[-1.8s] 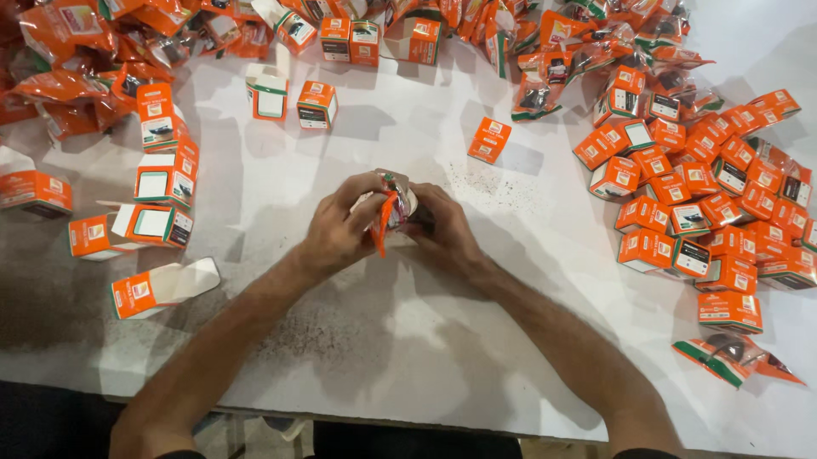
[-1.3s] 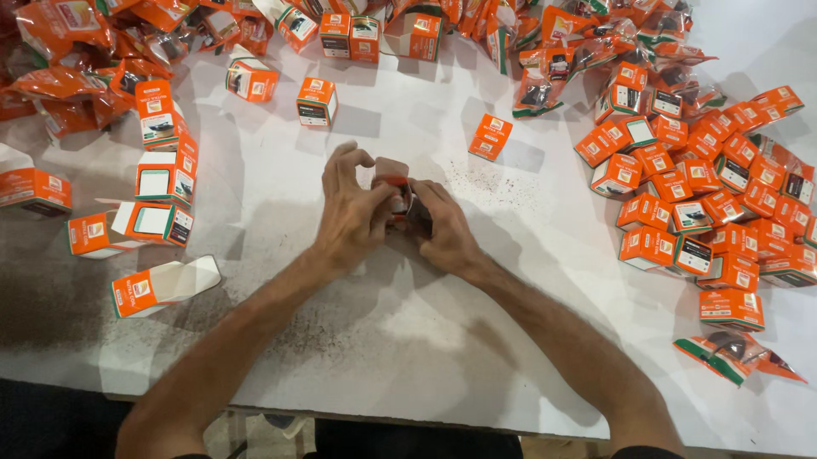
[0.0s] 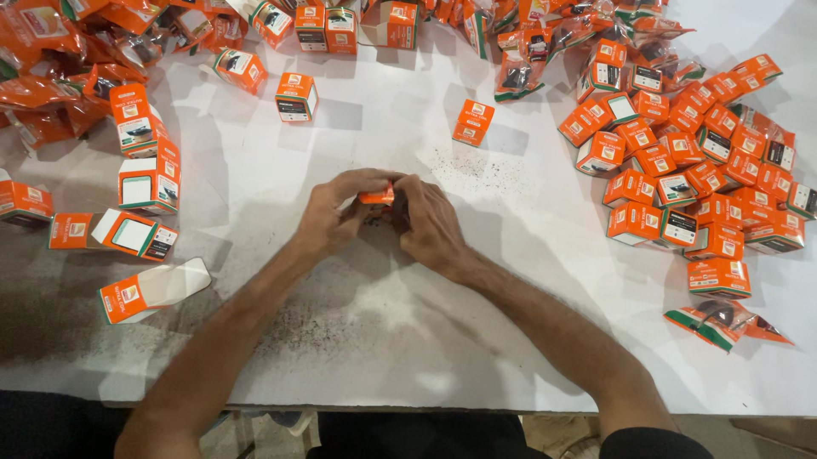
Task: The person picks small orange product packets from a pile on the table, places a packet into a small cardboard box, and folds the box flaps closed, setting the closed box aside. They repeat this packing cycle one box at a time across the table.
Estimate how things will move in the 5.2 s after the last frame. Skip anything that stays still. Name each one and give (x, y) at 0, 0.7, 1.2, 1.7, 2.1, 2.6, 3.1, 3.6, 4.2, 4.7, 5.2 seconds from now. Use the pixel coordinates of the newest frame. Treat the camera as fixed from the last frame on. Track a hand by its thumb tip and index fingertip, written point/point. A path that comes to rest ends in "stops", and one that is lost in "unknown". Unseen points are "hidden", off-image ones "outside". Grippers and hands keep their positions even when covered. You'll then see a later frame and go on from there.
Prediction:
small orange cardboard box: (380, 201) (380, 200) (515, 120) (498, 110) (505, 113) stops
small orange cardboard box: (474, 122) (474, 122) (552, 110) (539, 105) (545, 97) stops
small orange cardboard box: (296, 97) (296, 97) (296, 97) (367, 129) (419, 152) (414, 157) (397, 173) (385, 182) (392, 182) (384, 175) (385, 178)
orange plastic product packet: hidden hidden hidden hidden hidden (215, 13) (271, 114) (329, 158) (388, 180) (382, 174) (384, 181)
left hand: (373, 200)/(382, 181) (374, 226)/(384, 213) (326, 119)/(281, 77) (266, 74)/(218, 32) (358, 154)/(376, 118) (253, 48)/(259, 14) (286, 129)/(271, 96) (340, 177)/(332, 151) (395, 190)/(387, 173) (381, 168)/(376, 163) (367, 166)/(378, 167)
right hand: (396, 219)/(395, 182) (393, 228)/(388, 176) (484, 137)/(512, 89) (469, 145)/(485, 100) (405, 171)/(426, 123) (400, 182)/(420, 130) (391, 197)/(395, 155) (400, 204)/(395, 169) (395, 210)/(393, 170) (398, 203)/(404, 157) (411, 207)/(387, 170)

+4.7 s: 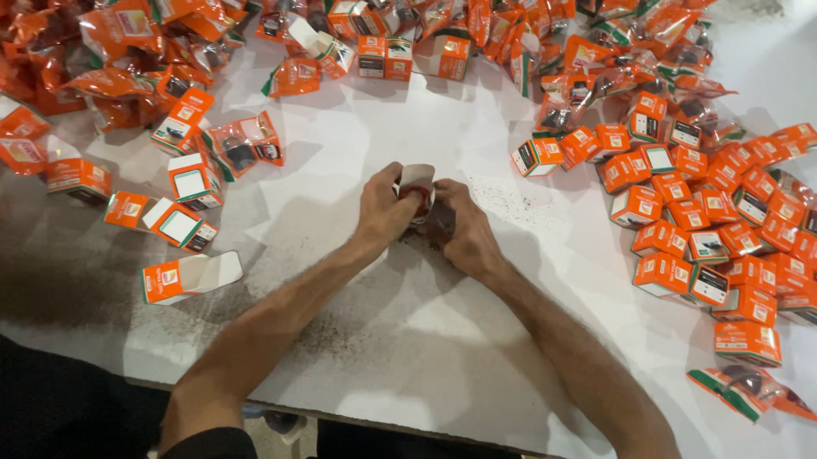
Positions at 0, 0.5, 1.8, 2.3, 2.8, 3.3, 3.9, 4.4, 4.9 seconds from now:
small orange cardboard box: (416, 199) (416, 202) (429, 218) (510, 90) stops
small orange cardboard box: (333, 56) (333, 56) (333, 56) (320, 52) (424, 195) (433, 210) (431, 209) (425, 202) (424, 206)
orange plastic product packet: (244, 144) (244, 144) (244, 144) (244, 144) (244, 144) (353, 180) (431, 210) (431, 201) hidden
left hand: (413, 192)/(409, 186) (401, 188)/(411, 191) (414, 230)/(414, 225) (339, 65)/(326, 32) (343, 183)/(374, 151) (350, 195)/(349, 170) (419, 225)/(425, 206) (427, 200)/(418, 190) (418, 195)/(417, 193)
right hand: (426, 228)/(437, 184) (437, 233)/(420, 195) (431, 235)/(429, 222) (444, 205)/(450, 164) (423, 230)/(430, 181) (421, 232)/(432, 203) (424, 235)/(438, 200) (432, 235)/(451, 185) (436, 236)/(426, 203)

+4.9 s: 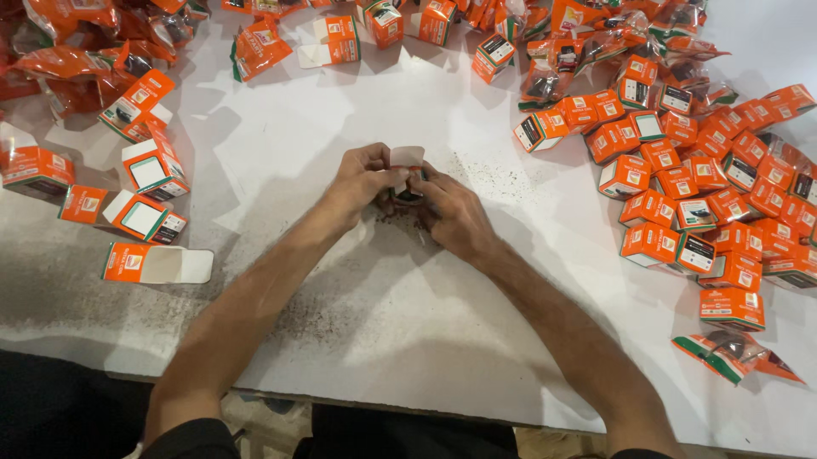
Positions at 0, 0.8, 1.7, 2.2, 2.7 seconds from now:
small orange cardboard box: (407, 182) (417, 191) (508, 91) stops
small orange cardboard box: (340, 40) (340, 40) (390, 41) (442, 151) (429, 157)
small orange cardboard box: (384, 23) (384, 23) (392, 7) (400, 26) (400, 26)
orange plastic product packet: (259, 50) (259, 50) (259, 50) (270, 36) (311, 85)
left hand: (401, 171)/(400, 169) (407, 200)/(415, 188) (375, 68)/(367, 40) (293, 43)/(282, 7) (330, 102)/(316, 72)
right hand: (421, 213)/(409, 179) (422, 210)/(432, 173) (430, 178)/(451, 131) (429, 173)/(453, 141) (415, 199)/(440, 143)

